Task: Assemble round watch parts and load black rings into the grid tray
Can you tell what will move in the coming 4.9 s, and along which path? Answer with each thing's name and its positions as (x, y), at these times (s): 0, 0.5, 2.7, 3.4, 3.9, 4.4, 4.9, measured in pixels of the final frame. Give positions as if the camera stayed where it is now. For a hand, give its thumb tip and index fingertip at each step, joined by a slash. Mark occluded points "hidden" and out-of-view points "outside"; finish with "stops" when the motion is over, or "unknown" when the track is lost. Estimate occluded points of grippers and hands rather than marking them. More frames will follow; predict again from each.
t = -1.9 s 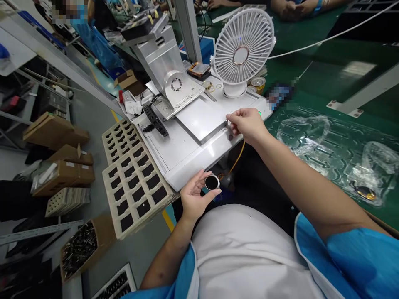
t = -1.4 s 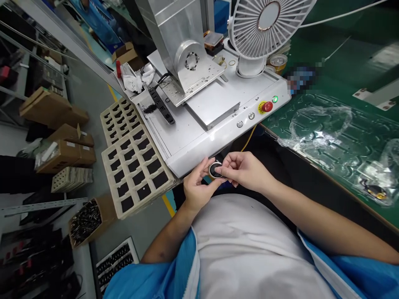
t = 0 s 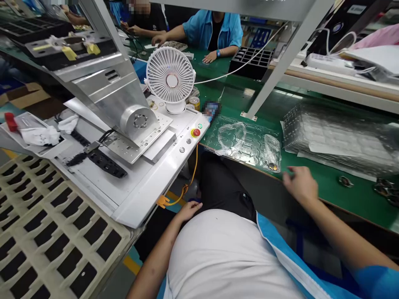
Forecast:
silver watch case ring: hidden hidden (69, 47) (187, 194) (177, 189) (188, 191) (187, 194)
left hand: (203, 205)/(202, 208) (200, 213)/(200, 213) (89, 71)/(59, 35) (192, 196)/(187, 192) (181, 194)/(170, 182) (190, 195)/(184, 183) (191, 196)/(186, 185)
right hand: (281, 175)/(281, 174) (193, 201)/(193, 203) (191, 202)/(194, 200) (180, 180)/(194, 189) (178, 172)/(183, 189) (273, 166)/(270, 162) (274, 168)/(273, 164)

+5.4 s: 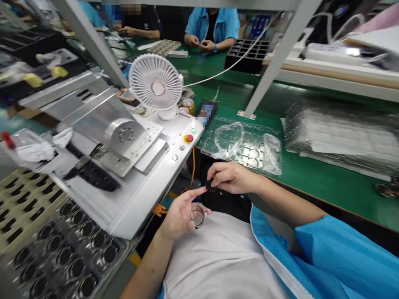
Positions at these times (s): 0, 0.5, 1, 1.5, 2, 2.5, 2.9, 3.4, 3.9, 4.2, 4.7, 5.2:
silver watch case ring: (197, 216) (182, 219) (181, 224) (168, 215) (181, 216) (185, 218) (187, 216) (170, 214) (171, 215) (170, 215) (167, 215) (166, 212)
round black watch display: (210, 185) (160, 190) (156, 196) (146, 200) (147, 202) (159, 200) (166, 200) (156, 219) (161, 216) (161, 215) (153, 217) (146, 223)
left hand: (192, 227)/(201, 192) (181, 239)/(175, 190) (181, 242)/(169, 192) (165, 225)/(165, 192) (191, 222)/(164, 197) (196, 230)/(178, 203) (195, 225)/(183, 201) (176, 225)/(164, 208) (177, 226)/(162, 210) (176, 225)/(162, 210) (177, 220)/(159, 210) (176, 217)/(158, 209)
right hand: (216, 182)/(216, 188) (179, 184)/(176, 182) (178, 188)/(175, 188) (166, 155)/(172, 156) (164, 180)/(171, 183) (169, 196)/(177, 191) (172, 195)/(181, 192) (166, 221)/(179, 206) (168, 218)/(175, 204) (163, 219)/(174, 203) (156, 220)/(175, 212) (158, 141)/(171, 146)

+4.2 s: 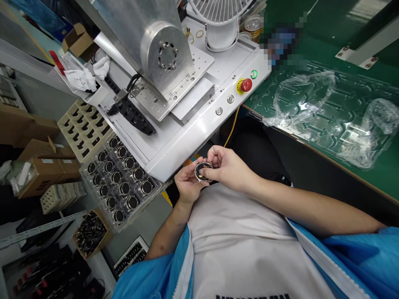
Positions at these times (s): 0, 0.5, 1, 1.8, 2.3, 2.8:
silver watch case ring: (204, 172) (201, 171) (199, 168) (198, 166) (207, 161) hidden
round black watch display: (204, 172) (201, 171) (199, 168) (198, 166) (207, 161) hidden
left hand: (208, 183)/(195, 165) (209, 179)/(193, 165) (210, 176)/(192, 163) (208, 171)/(193, 163) (217, 169)/(202, 157) (225, 172)/(223, 167)
right hand: (197, 174)/(209, 162) (192, 174)/(208, 171) (202, 77)/(219, 88) (194, 169)/(208, 167) (204, 162)/(215, 157) outside

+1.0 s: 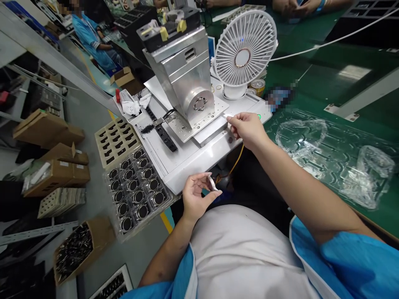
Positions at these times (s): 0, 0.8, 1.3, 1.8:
silver watch case ring: (212, 184) (211, 182) (219, 179) hidden
round black watch display: (212, 184) (211, 182) (219, 179) hidden
left hand: (221, 192)/(206, 178) (219, 188)/(207, 179) (227, 187)/(214, 175) (232, 196)/(229, 191)
right hand: (222, 115)/(233, 124) (208, 183)/(220, 184) (217, 179)/(225, 177) outside

